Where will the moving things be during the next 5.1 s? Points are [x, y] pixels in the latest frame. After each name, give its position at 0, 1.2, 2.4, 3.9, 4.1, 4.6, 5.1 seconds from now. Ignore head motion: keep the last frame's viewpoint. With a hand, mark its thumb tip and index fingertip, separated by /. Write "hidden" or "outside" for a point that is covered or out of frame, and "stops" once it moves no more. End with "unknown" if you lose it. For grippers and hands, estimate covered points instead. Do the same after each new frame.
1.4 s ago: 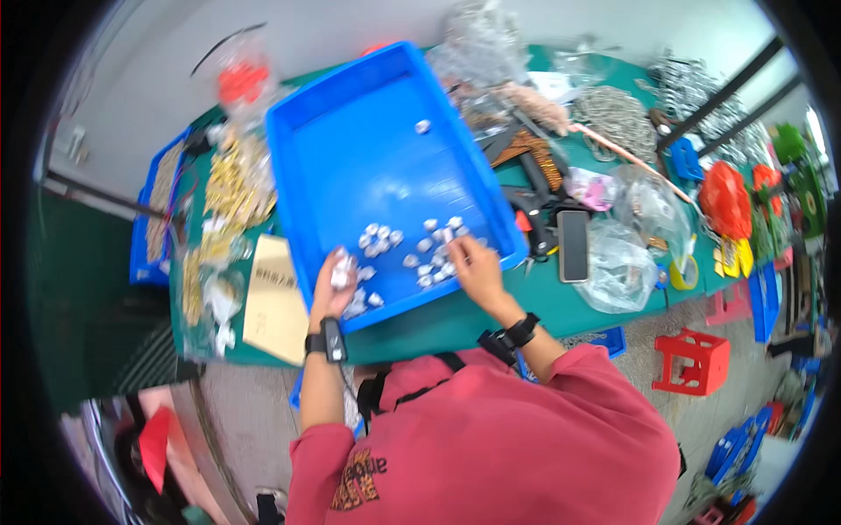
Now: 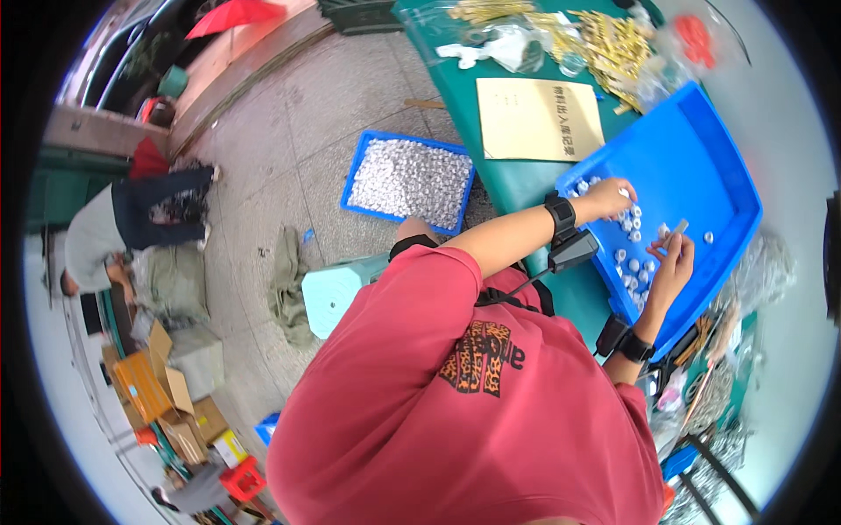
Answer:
small metal razor blade: [678, 231] [489, 168] hidden [487, 189] [486, 202] [518, 179] [478, 176]
handful of white plastic caps: [624, 194] [445, 184] [439, 224] [438, 210] [439, 209] [434, 190] [420, 190]
left hand: [635, 205]/[635, 202] [456, 183]/[469, 157] [418, 169]/[469, 206] [462, 221]/[462, 186] [461, 224]/[461, 184] [450, 199]/[450, 165] [411, 155]/[443, 146]
right hand: [678, 236]/[669, 236] [494, 177]/[487, 171] [479, 219]/[481, 207] [488, 200]/[480, 198] [491, 203]/[482, 201] [522, 185]/[503, 183] [484, 185]/[474, 183]

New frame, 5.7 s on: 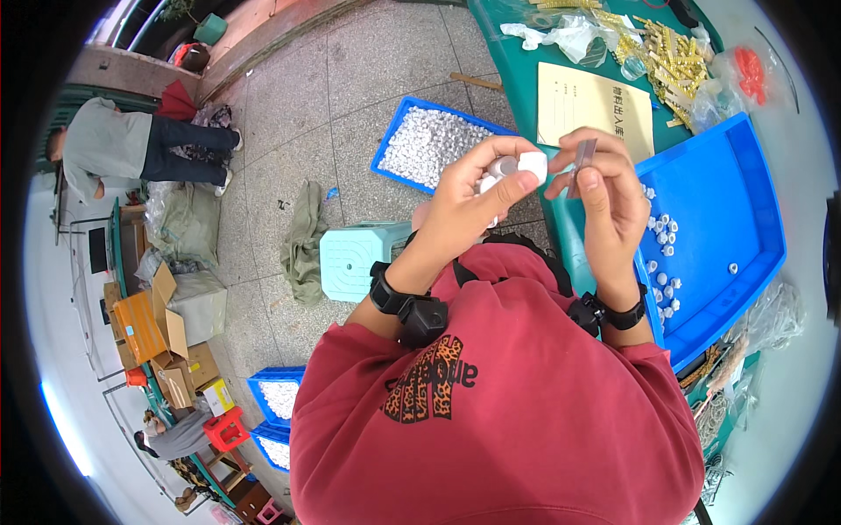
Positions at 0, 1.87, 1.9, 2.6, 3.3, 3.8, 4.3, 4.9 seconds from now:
small metal razor blade: [583, 161] [585, 164] [583, 168] [569, 185] [559, 178] [568, 159] [551, 166] [558, 160]
handful of white plastic caps: [513, 173] [521, 188] [520, 188] [520, 202] [515, 202] [464, 162] [507, 164] [513, 179]
left hand: [530, 177]/[533, 157] [528, 183]/[546, 183] [531, 191]/[546, 179] [543, 224]/[549, 180] [541, 222]/[544, 180] [475, 147]/[485, 114] [519, 165]/[529, 132] [528, 202]/[536, 159]
right hand: [577, 172]/[565, 166] [582, 179]/[572, 177] [584, 179]/[572, 177] [572, 196]/[566, 195] [566, 193]/[558, 184] [575, 171]/[562, 168] [556, 176]/[545, 171] [567, 172]/[555, 167]

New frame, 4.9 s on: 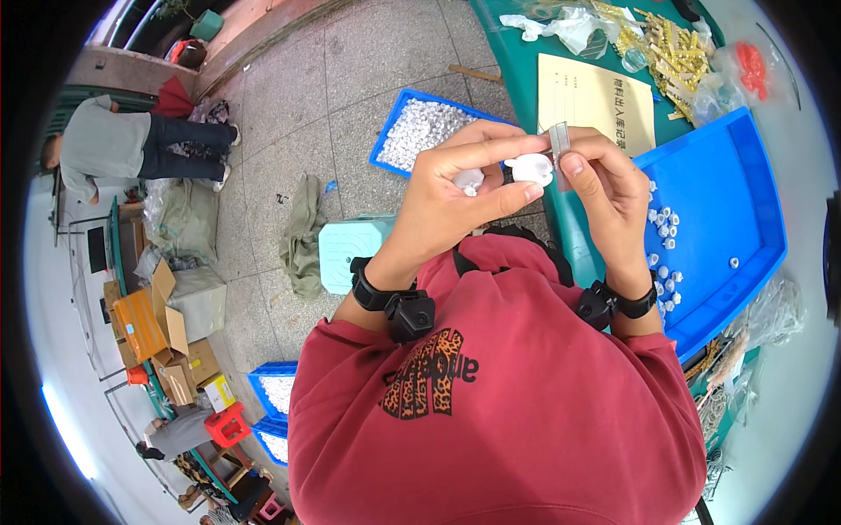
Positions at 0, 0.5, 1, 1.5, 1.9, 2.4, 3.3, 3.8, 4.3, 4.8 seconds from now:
small metal razor blade: [561, 151] [551, 149] [549, 144] [526, 156] [534, 156] [545, 156] [540, 170] [538, 164] [525, 160] [486, 173]
handful of white plastic caps: [515, 171] [512, 166] [501, 158] [491, 144] [494, 195] [501, 172] [499, 172] [502, 176] [458, 154] [483, 159]
left hand: [531, 194]/[538, 150] [526, 188]/[532, 148] [521, 179]/[518, 142] [508, 146]/[504, 113] [510, 158]/[529, 167] [530, 195]/[524, 146] [520, 199]/[519, 147] [525, 201]/[525, 150] [439, 97]/[474, 103] [457, 101]/[496, 107]
right hand: [570, 164]/[557, 158] [557, 160]/[551, 154] [549, 157]/[546, 161] [537, 154]/[536, 152] [545, 186]/[547, 185] [551, 166]/[541, 163] [543, 172]/[540, 168] [544, 172]/[539, 171] [532, 169]/[522, 171] [504, 186]/[499, 179]

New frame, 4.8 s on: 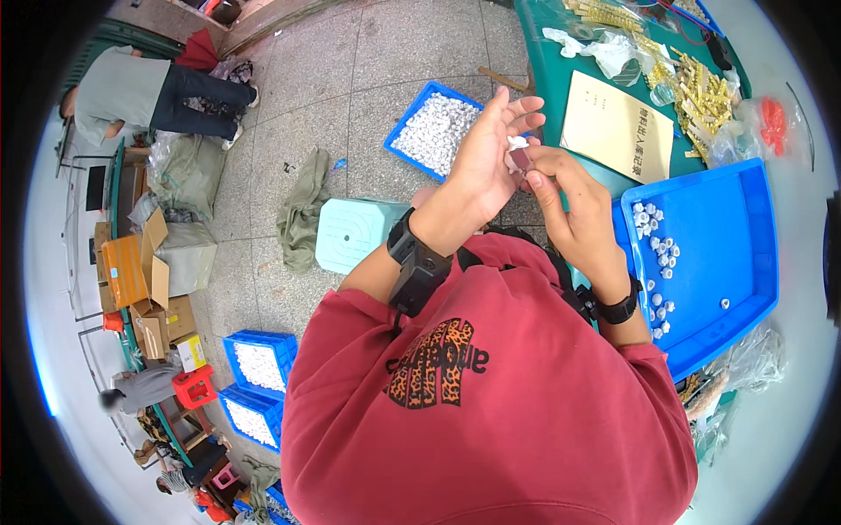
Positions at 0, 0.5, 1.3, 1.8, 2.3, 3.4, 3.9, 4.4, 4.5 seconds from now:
small metal razor blade: [522, 161] [587, 170] [578, 161] [601, 169] hidden [594, 164] [594, 165] [609, 150] [625, 147]
handful of white plastic caps: [515, 151] [539, 163] [540, 170] [539, 167] [539, 174] [546, 169] [547, 169] [546, 154] [540, 135]
left hand: [503, 91]/[536, 106] [549, 168]/[564, 149] [557, 194]/[557, 157] [555, 190]/[555, 151] [543, 158]/[560, 148] [550, 191]/[546, 145] [547, 189]/[547, 145] [550, 173]/[552, 130] [545, 159]/[548, 116]
right hand: [536, 176]/[532, 169] [600, 178]/[581, 171] [580, 172]/[574, 168] [597, 180]/[583, 170] [582, 185]/[580, 180] [596, 175]/[581, 165] [596, 176]/[582, 165] [604, 166]/[587, 157] [626, 157]/[604, 147]

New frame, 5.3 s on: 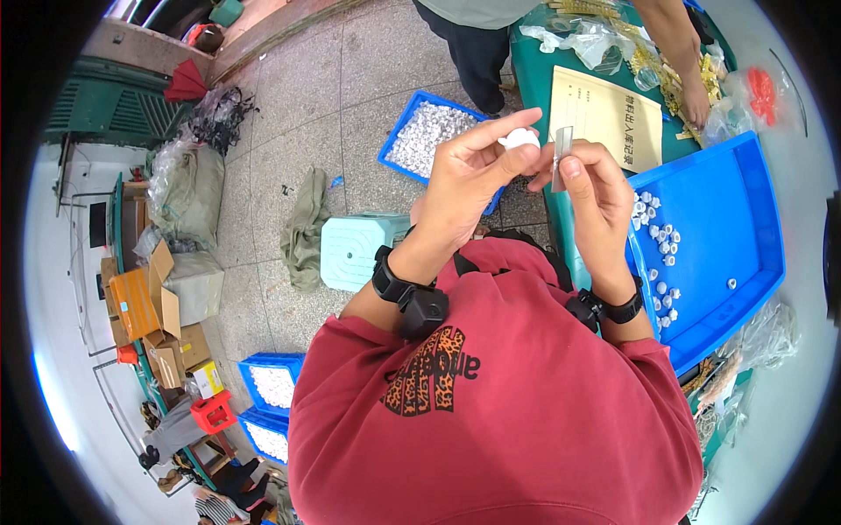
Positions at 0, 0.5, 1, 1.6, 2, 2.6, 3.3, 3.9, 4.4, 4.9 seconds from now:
small metal razor blade: [561, 155] [570, 160] [570, 176] [559, 176] [584, 195] [566, 192] [565, 192] [561, 180] [579, 153] [599, 148]
handful of white plastic caps: [520, 142] [539, 167] [539, 180] [536, 187] [533, 186] [535, 204] [532, 208] [531, 186] [479, 126] [447, 105]
left hand: [528, 150]/[531, 123] [542, 189]/[547, 145] [541, 208]/[543, 151] [536, 213]/[536, 160] [531, 189]/[534, 156] [533, 233]/[524, 174] [531, 237]/[521, 175] [533, 221]/[519, 157] [456, 118]/[470, 112] [450, 104]/[454, 97]
right hand: [568, 166]/[552, 163] [573, 172]/[565, 170] [572, 190]/[562, 183] [560, 191]/[553, 184] [587, 208]/[575, 200] [572, 202]/[561, 198] [566, 200]/[560, 195] [561, 189]/[560, 186] [582, 162]/[568, 158] [601, 155]/[592, 155]

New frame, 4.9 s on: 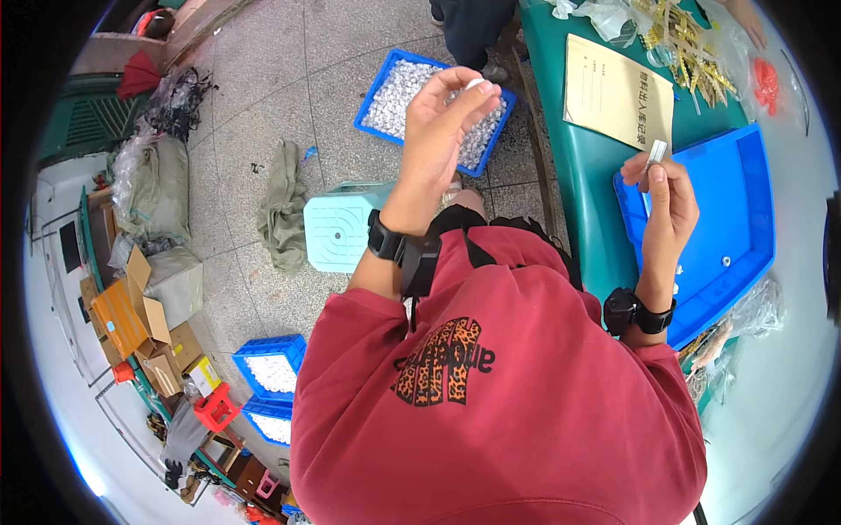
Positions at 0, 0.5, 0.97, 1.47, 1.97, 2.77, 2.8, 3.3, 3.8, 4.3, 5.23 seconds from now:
small metal razor blade: [653, 161] [596, 182] [660, 285] [674, 338] [679, 307] [684, 297] [685, 295] [694, 262] [698, 264] [715, 288] [700, 317]
handful of white plastic caps: hidden hidden hidden hidden [627, 218] [662, 216] [664, 217] [668, 237] [672, 254] [683, 255] [639, 236]
left hand: [483, 88]/[483, 77] [517, 128]/[513, 114] [682, 250]/[690, 250] [637, 209]/[641, 204] [642, 237]/[639, 234] [682, 204]/[679, 206] [685, 204]/[682, 208] [690, 226]/[688, 233] [695, 249]/[693, 254] [696, 258]/[697, 257] [652, 250]/[648, 249]
right hand: [655, 170]/[644, 166] [601, 193]/[602, 193] [656, 297]/[654, 297] [669, 347]/[664, 346] [675, 317]/[672, 316] [681, 306]/[676, 304] [683, 305]/[677, 302] [690, 274]/[689, 265] [695, 274]/[695, 270] [715, 296]/[707, 285] [699, 324]/[692, 314]

